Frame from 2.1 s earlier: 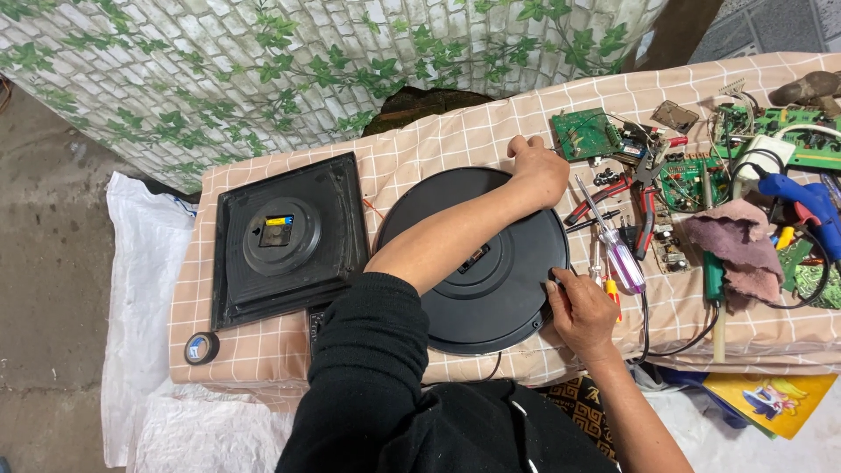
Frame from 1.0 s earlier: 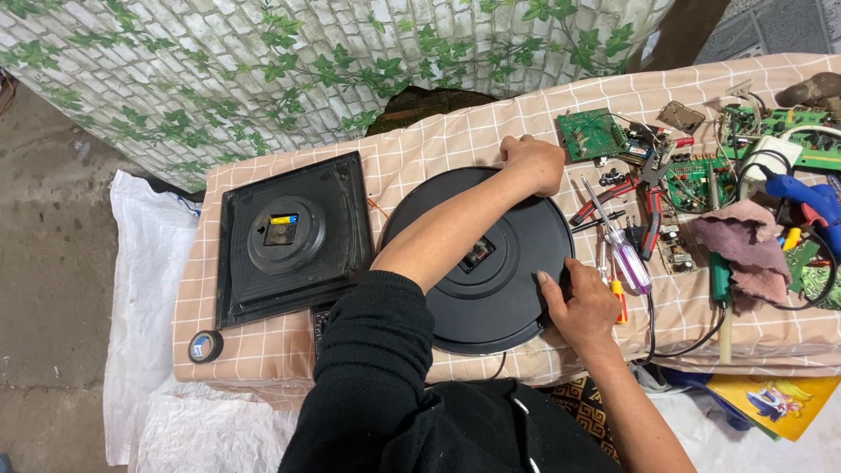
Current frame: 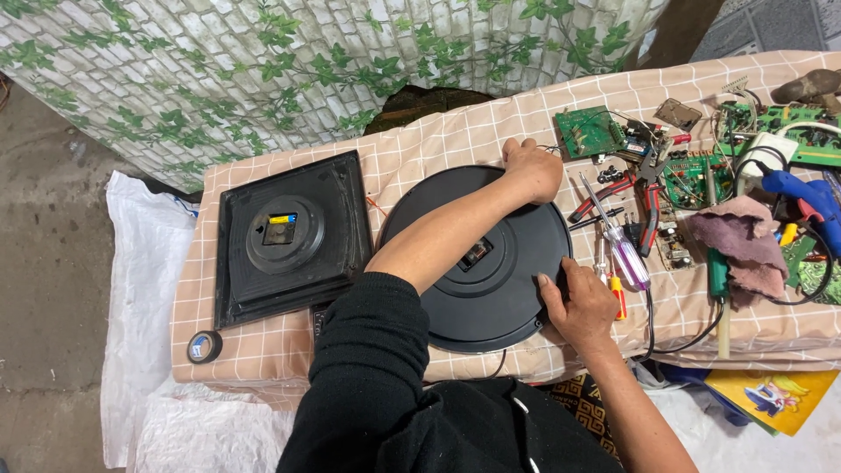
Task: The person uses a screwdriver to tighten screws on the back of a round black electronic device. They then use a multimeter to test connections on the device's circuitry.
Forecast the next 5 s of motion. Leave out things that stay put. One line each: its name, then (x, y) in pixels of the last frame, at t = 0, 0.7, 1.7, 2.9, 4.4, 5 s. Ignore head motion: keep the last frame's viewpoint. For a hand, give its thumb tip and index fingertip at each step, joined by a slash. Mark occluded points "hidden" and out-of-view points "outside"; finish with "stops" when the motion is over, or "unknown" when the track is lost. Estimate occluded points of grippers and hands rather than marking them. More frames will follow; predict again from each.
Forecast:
round black wall clock: (474, 259) (468, 255) (446, 243) (455, 244) stops
left hand: (536, 177)/(540, 179) (515, 201)/(518, 174) (521, 220)/(520, 176) stops
right hand: (541, 279)/(561, 262) (567, 256)/(572, 238) (544, 191)/(547, 193) (542, 189)/(543, 185) (544, 196)/(543, 188) (547, 196)/(541, 190)

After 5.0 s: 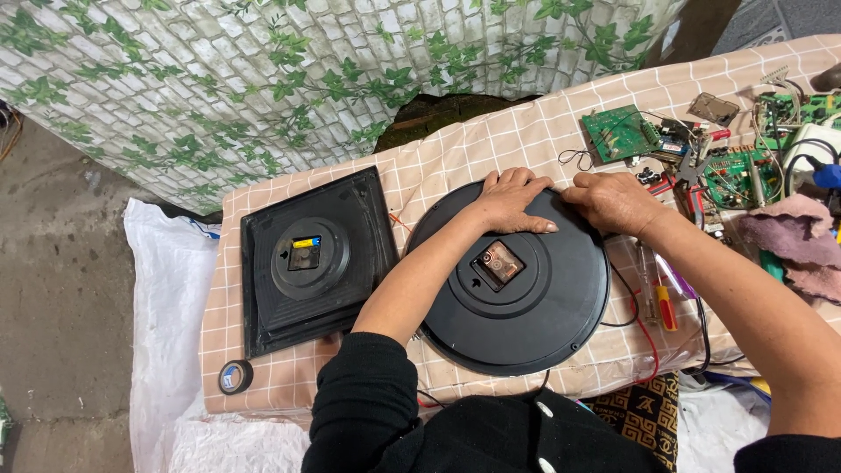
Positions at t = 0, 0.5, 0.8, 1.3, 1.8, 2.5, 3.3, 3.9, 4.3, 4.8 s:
round black wall clock: (507, 277) (507, 277) (507, 277) (507, 277) (507, 277) (507, 277) (507, 277) (490, 289) (507, 280) (510, 276)
left hand: (557, 229)/(552, 185) (556, 229)/(551, 186) (557, 229)/(551, 187) (556, 228)/(551, 185) (557, 228)/(550, 178) (556, 229)/(549, 172) (510, 240)/(507, 174) (522, 218)/(522, 214) (567, 203)/(555, 193) (568, 194)/(566, 193)
right hand: (578, 205)/(571, 200) (579, 210)/(571, 199) (578, 206)/(571, 202) (576, 201)/(575, 194) (578, 205)/(571, 198) (574, 200)/(570, 196) (460, 324)/(445, 329) (451, 389)/(442, 381) (573, 354)/(574, 337) (570, 336)/(575, 325)

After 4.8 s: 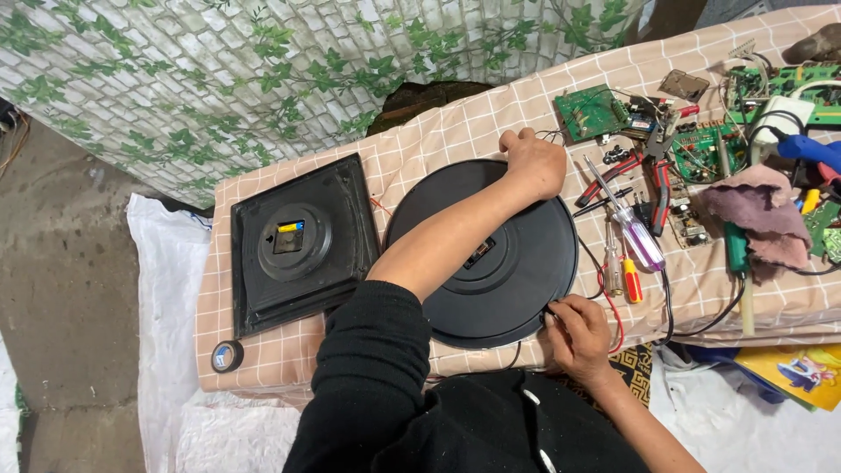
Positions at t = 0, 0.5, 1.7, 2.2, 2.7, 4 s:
right hand: (546, 314)/(549, 303) (547, 312)/(556, 294) (548, 218)/(560, 215) (561, 209)/(561, 206) stops

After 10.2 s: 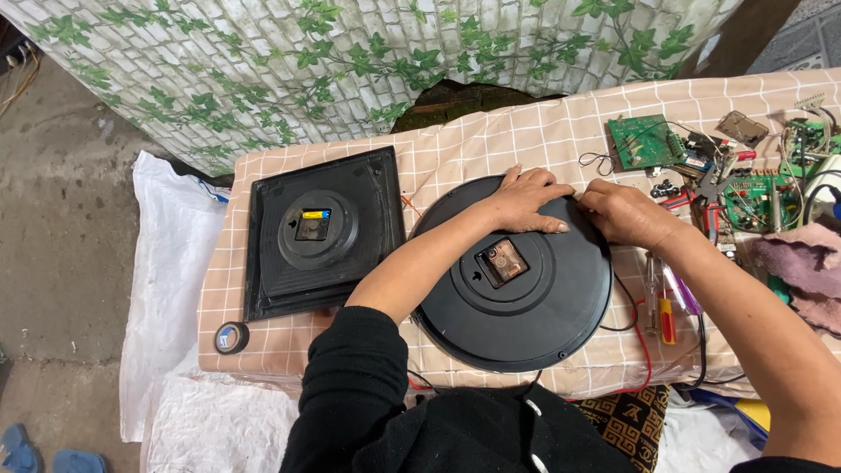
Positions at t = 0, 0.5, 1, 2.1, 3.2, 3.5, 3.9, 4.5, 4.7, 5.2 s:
left hand: (567, 229)/(568, 188) (565, 231)/(570, 191) (566, 231)/(573, 193) (572, 235)/(574, 206) (561, 227)/(576, 204) (561, 230)/(580, 208) stops

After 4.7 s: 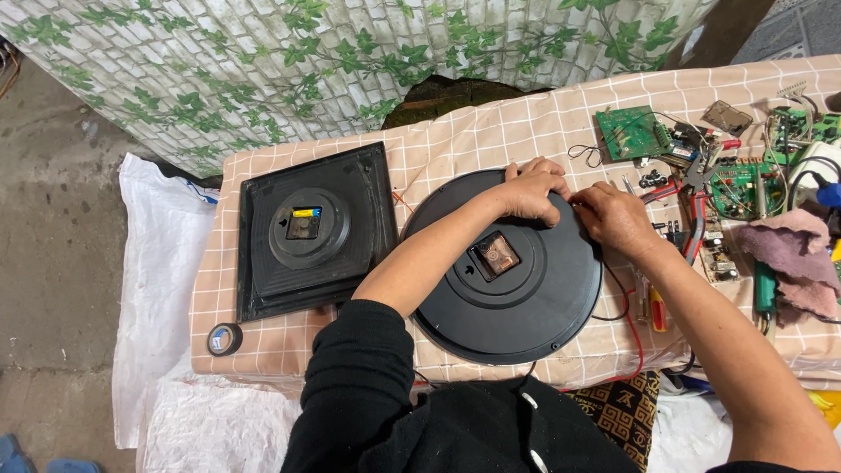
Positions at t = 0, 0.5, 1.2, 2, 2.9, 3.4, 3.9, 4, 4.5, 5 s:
left hand: (553, 227)/(570, 201) (555, 227)/(573, 204) (551, 224)/(572, 202) (553, 227)/(572, 203) (552, 226)/(571, 204) (551, 226)/(571, 201) (550, 226)/(570, 182) (549, 226)/(569, 182) (550, 228)/(565, 192) (550, 227)/(565, 192)

